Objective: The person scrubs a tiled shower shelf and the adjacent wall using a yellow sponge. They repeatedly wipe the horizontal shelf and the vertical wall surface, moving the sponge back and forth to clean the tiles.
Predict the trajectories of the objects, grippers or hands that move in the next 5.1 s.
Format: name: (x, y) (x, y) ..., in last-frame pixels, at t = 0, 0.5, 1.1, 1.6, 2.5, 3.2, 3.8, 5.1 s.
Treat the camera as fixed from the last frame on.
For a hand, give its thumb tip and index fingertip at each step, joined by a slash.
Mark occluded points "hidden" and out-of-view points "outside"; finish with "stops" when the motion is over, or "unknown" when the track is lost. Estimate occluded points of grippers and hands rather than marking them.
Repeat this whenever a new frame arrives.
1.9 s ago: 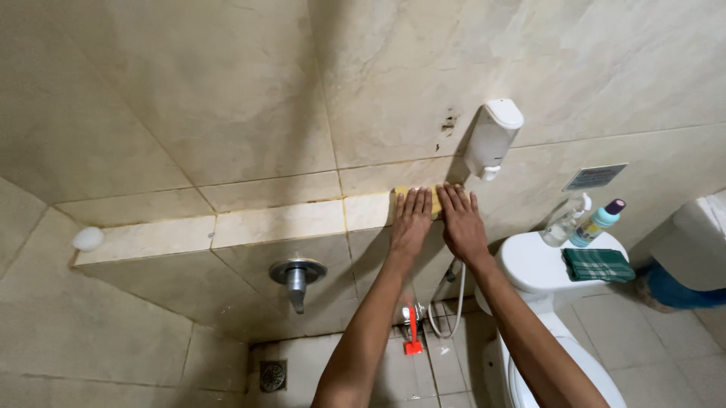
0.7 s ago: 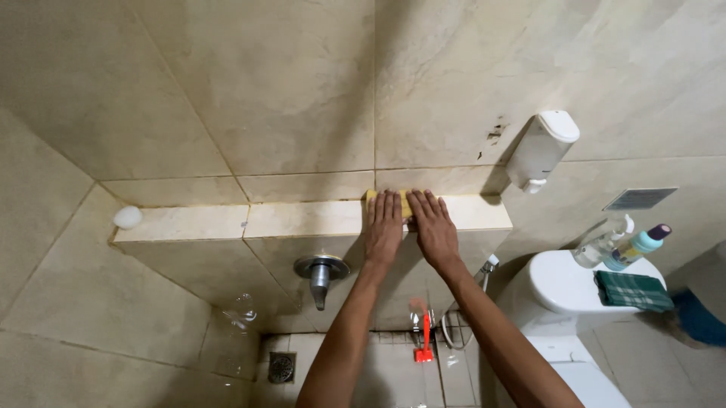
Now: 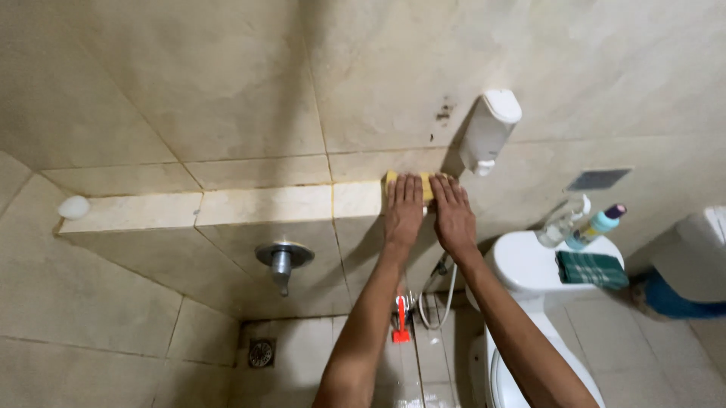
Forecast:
yellow sponge: (416, 186) (410, 195) (349, 200) (329, 199) (395, 191) (429, 187) (428, 191) (363, 199)
left hand: (424, 200)/(416, 176) (407, 210)/(408, 187) (346, 214)/(348, 193) (330, 212)/(330, 189) (393, 205)/(391, 182) (427, 201)/(425, 175) (422, 209)/(423, 182) (359, 215)/(360, 191)
right hand: (439, 202)/(434, 177) (425, 211)/(426, 185) (364, 220)/(359, 190) (341, 214)/(338, 185) (420, 211)/(409, 180) (458, 207)/(449, 174) (456, 210)/(447, 179) (380, 215)/(378, 187)

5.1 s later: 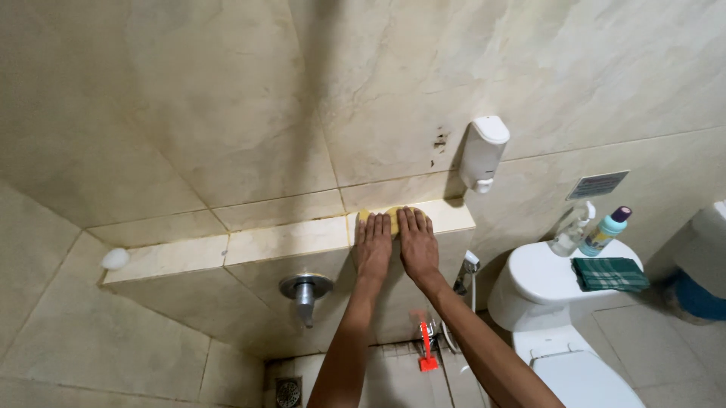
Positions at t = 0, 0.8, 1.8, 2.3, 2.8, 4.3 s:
yellow sponge: (389, 221) (347, 224) (450, 211) (452, 211) (455, 213) (379, 213)
left hand: (386, 236)/(385, 214) (357, 237)/(345, 214) (455, 225)/(445, 200) (453, 226)/(444, 200) (451, 232)/(449, 203) (373, 228)/(374, 203)
right hand: (406, 234)/(402, 209) (366, 234)/(358, 210) (472, 224)/(466, 199) (468, 223)/(466, 199) (475, 227)/(468, 198) (381, 227)/(387, 200)

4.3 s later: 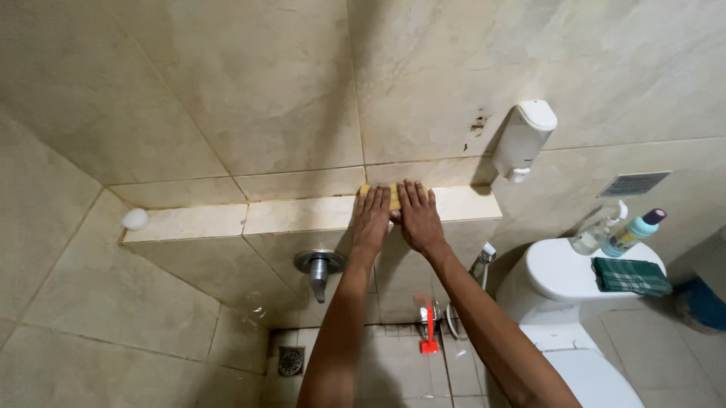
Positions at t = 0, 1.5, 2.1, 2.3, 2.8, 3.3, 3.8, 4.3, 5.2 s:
yellow sponge: (391, 197) (480, 200) (444, 200) (413, 202) (384, 209) (403, 210) (465, 212) (485, 207) (414, 206)
left hand: (384, 212)/(386, 186) (484, 210)/(477, 186) (446, 213)/(439, 188) (417, 216)/(408, 191) (390, 222)/(379, 198) (402, 226)/(399, 198) (466, 224)/(460, 198) (481, 223)/(478, 193) (407, 227)/(409, 196)
right hand: (392, 211)/(400, 183) (510, 211)/(501, 187) (462, 214)/(458, 185) (428, 219)/(424, 188) (394, 223)/(392, 197) (431, 226)/(415, 199) (490, 227)/(481, 201) (498, 221)/(503, 195) (421, 219)/(426, 194)

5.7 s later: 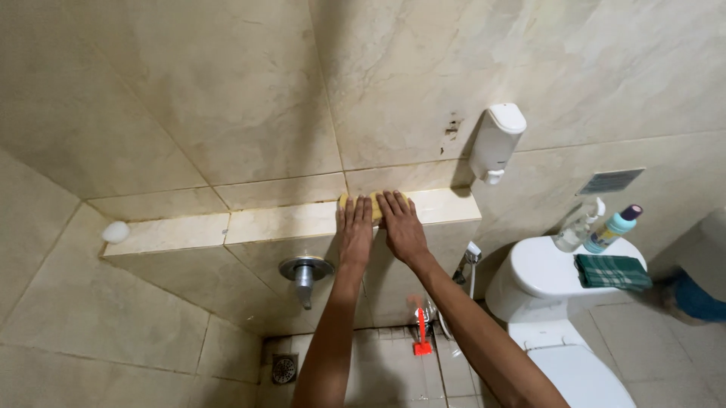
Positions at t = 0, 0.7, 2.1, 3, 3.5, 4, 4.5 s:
yellow sponge: (371, 206) (431, 212) (555, 267) (563, 267) (578, 268) stops
left hand: (367, 222)/(366, 198) (431, 229)/(439, 199) (565, 260)/(554, 244) (565, 289)/(560, 265) (551, 316)/(542, 291) (524, 341)/(508, 314) (495, 353)/(481, 325)
right hand: (383, 220)/(379, 194) (480, 233)/(457, 200) (609, 281)/(589, 248) (592, 283)/(593, 255) (571, 294)/(571, 268) (550, 309)/(548, 285) (516, 318)/(513, 294)

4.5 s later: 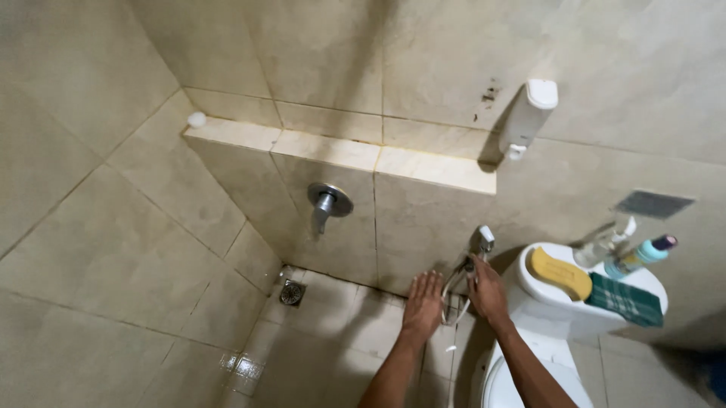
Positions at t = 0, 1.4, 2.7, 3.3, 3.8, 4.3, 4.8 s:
yellow sponge: (560, 274) (557, 270) (391, 243) (237, 230) (179, 203) (167, 176) (133, 162)
left hand: (441, 300)/(438, 275) (567, 280)/(561, 245) (392, 258)/(379, 229) (237, 244)/(211, 223) (185, 213)/(151, 196) (167, 185)/(142, 166) (138, 171)/(109, 150)
right hand: (469, 276)/(474, 255) (566, 271)/(588, 247) (408, 251)/(398, 224) (250, 232)/(228, 211) (191, 202)/(167, 183) (175, 169)/(149, 151) (145, 151)/(118, 133)

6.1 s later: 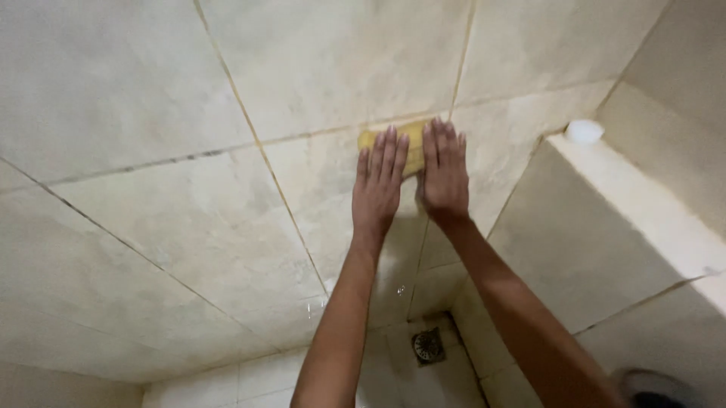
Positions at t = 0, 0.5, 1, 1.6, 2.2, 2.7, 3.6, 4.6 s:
yellow sponge: (406, 146) (428, 128) (424, 145) (421, 152) (394, 85) (382, 80) (363, 138) (361, 204)
left hand: (391, 171)/(401, 135) (413, 147)/(424, 119) (407, 160)/(419, 132) (402, 169)/(417, 140) (365, 98)/(380, 70) (365, 89)/(365, 64) (349, 152)/(356, 123) (355, 220)/(354, 193)
right hand: (424, 161)/(429, 126) (453, 140)/(456, 113) (445, 156)/(447, 129) (441, 163)/(440, 133) (425, 97)/(411, 65) (390, 93)/(393, 68) (367, 154)/(373, 124) (367, 221)/(370, 191)

